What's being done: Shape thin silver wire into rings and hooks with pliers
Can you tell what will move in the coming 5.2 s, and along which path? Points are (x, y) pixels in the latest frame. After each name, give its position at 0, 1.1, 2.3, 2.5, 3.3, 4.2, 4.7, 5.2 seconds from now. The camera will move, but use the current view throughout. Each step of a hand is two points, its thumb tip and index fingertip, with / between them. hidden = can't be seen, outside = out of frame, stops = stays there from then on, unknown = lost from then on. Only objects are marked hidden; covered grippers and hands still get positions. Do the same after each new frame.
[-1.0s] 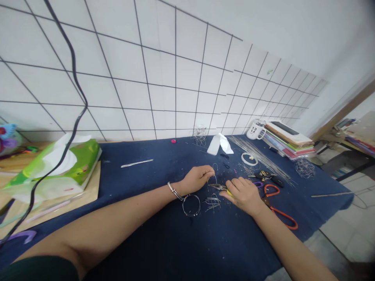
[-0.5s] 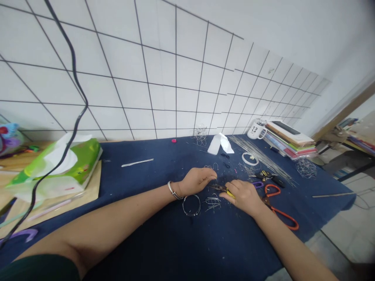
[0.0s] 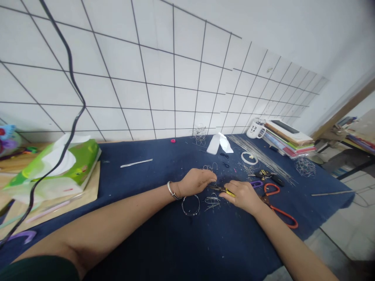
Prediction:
yellow-handled pliers: (226, 191) (229, 183) (234, 179) (232, 180) (229, 188) (229, 203) (228, 212) (231, 216)
bunch of U-shaped wire pieces: (212, 203) (212, 203) (212, 203) (212, 203) (212, 203) (214, 212) (214, 219) (216, 233)
small silver wire hook: (213, 186) (214, 178) (208, 170) hidden hidden hidden hidden hidden
left hand: (212, 181)/(215, 181) (213, 173)/(212, 177) (204, 170)/(203, 171) (206, 173)/(207, 173) (204, 175)/(208, 175) stops
right hand: (223, 195)/(226, 190) (229, 188)/(231, 181) (234, 183)/(238, 177) (231, 183)/(236, 178) (231, 196)/(229, 187) (233, 211)/(229, 203) (235, 221)/(228, 211) (239, 224)/(229, 215)

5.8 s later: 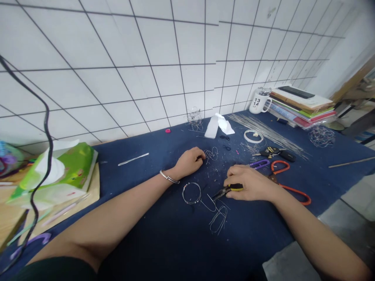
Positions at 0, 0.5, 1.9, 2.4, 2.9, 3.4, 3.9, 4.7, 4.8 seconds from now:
yellow-handled pliers: (229, 189) (230, 201) (228, 191) (230, 194) stops
silver wire ring: (192, 193) (192, 193) (192, 193) (192, 193) (192, 193) (192, 193) (199, 193) (204, 178) (204, 177)
silver wire ring: (192, 194) (192, 194) (192, 194) (192, 194) (192, 194) (192, 194) (198, 195) (203, 180) (204, 179)
left hand: (199, 159)/(205, 160) (199, 159)/(205, 160) (196, 154)/(202, 153) (198, 151)/(202, 149) (198, 163)/(200, 163) (187, 189)/(190, 191) (191, 187)/(202, 190) (206, 171)/(205, 171) (206, 170)/(205, 170)
right hand: (230, 197)/(226, 189) (236, 211)/(228, 201) (233, 204)/(223, 190) (232, 158)/(230, 158) (219, 151)/(215, 147) (218, 152)/(216, 148) (224, 150)/(221, 149) (212, 173)/(211, 170) (211, 173)/(211, 171)

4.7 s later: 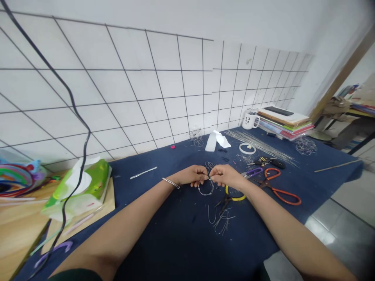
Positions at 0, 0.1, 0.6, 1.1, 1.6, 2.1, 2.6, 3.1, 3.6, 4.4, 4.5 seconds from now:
silver wire ring: (206, 186) (206, 185) (205, 188) (205, 190) (208, 185) (209, 181) (213, 169) (215, 180) stops
silver wire ring: (206, 187) (206, 186) (205, 188) (207, 201) stops
left hand: (208, 178)/(207, 179) (208, 176)/(207, 178) (206, 178)/(206, 179) (206, 182)/(209, 182) (205, 180)/(208, 178) (209, 174)/(211, 172) (209, 172)/(210, 172) (211, 172)/(211, 176) stops
right hand: (213, 179)/(212, 177) (212, 180)/(212, 178) (214, 180)/(213, 181) (214, 182)/(212, 182) (216, 170)/(216, 171) (214, 177)/(213, 177) (222, 166)/(220, 167) (225, 169)/(221, 170) (219, 175)/(217, 176) (225, 161)/(224, 163) (224, 164)/(223, 165)

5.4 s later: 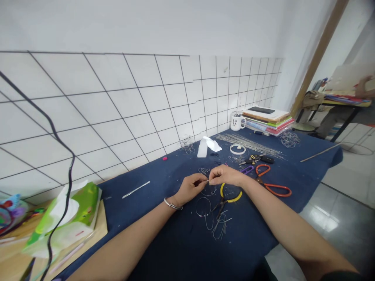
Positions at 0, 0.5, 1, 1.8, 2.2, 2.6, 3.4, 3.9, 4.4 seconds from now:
right hand: (212, 184)/(211, 183) (213, 182)/(212, 182) (213, 172)/(212, 172) stops

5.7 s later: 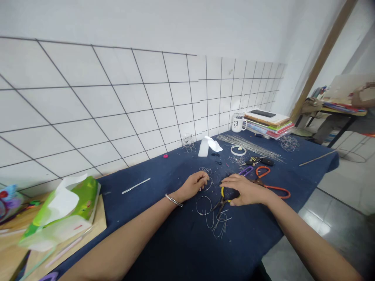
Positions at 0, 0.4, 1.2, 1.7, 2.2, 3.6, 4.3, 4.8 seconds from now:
yellow-handled pliers: (225, 199) (222, 194) (212, 167) (214, 165) (213, 165) (212, 165) (219, 170) (216, 171)
left hand: (207, 179)/(208, 182) (206, 177)/(207, 180) (206, 179)/(207, 182) (206, 179)/(208, 181) (207, 179)/(209, 180) (205, 175)/(206, 180) (201, 171)/(202, 177) (202, 171)/(202, 179)
right hand: (234, 206)/(221, 188) (227, 200)/(225, 194) (211, 173)/(215, 175) (210, 168)/(210, 171) (209, 167)/(209, 170) (208, 167)/(208, 171) (219, 173)/(219, 169) (216, 172)/(219, 170)

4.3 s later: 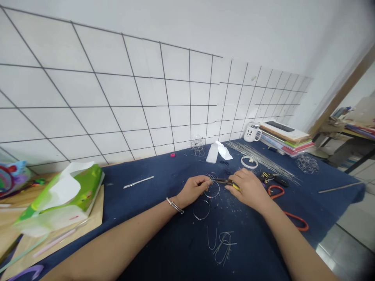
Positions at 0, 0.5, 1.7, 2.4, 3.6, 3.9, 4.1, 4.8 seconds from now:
yellow-handled pliers: (230, 183) (226, 184) (217, 190) (226, 182) (227, 184) (227, 184) (225, 185) (227, 181)
silver wire ring: (212, 189) (212, 189) (212, 197) (216, 199) (216, 202) (216, 202) (217, 202) (215, 198)
left hand: (211, 182)/(210, 188) (211, 182)/(209, 190) (211, 190)/(212, 194) (215, 193)/(216, 194) (216, 196)/(216, 194) (216, 196)/(215, 195) (216, 197)/(216, 196) (215, 192)/(217, 193)
right hand: (229, 187)/(230, 182) (227, 186)/(230, 183) (217, 192)/(216, 191) (223, 189)/(224, 190) (222, 193)/(222, 193) (223, 192)/(223, 192) (222, 192)/(222, 192) (222, 187)/(221, 186)

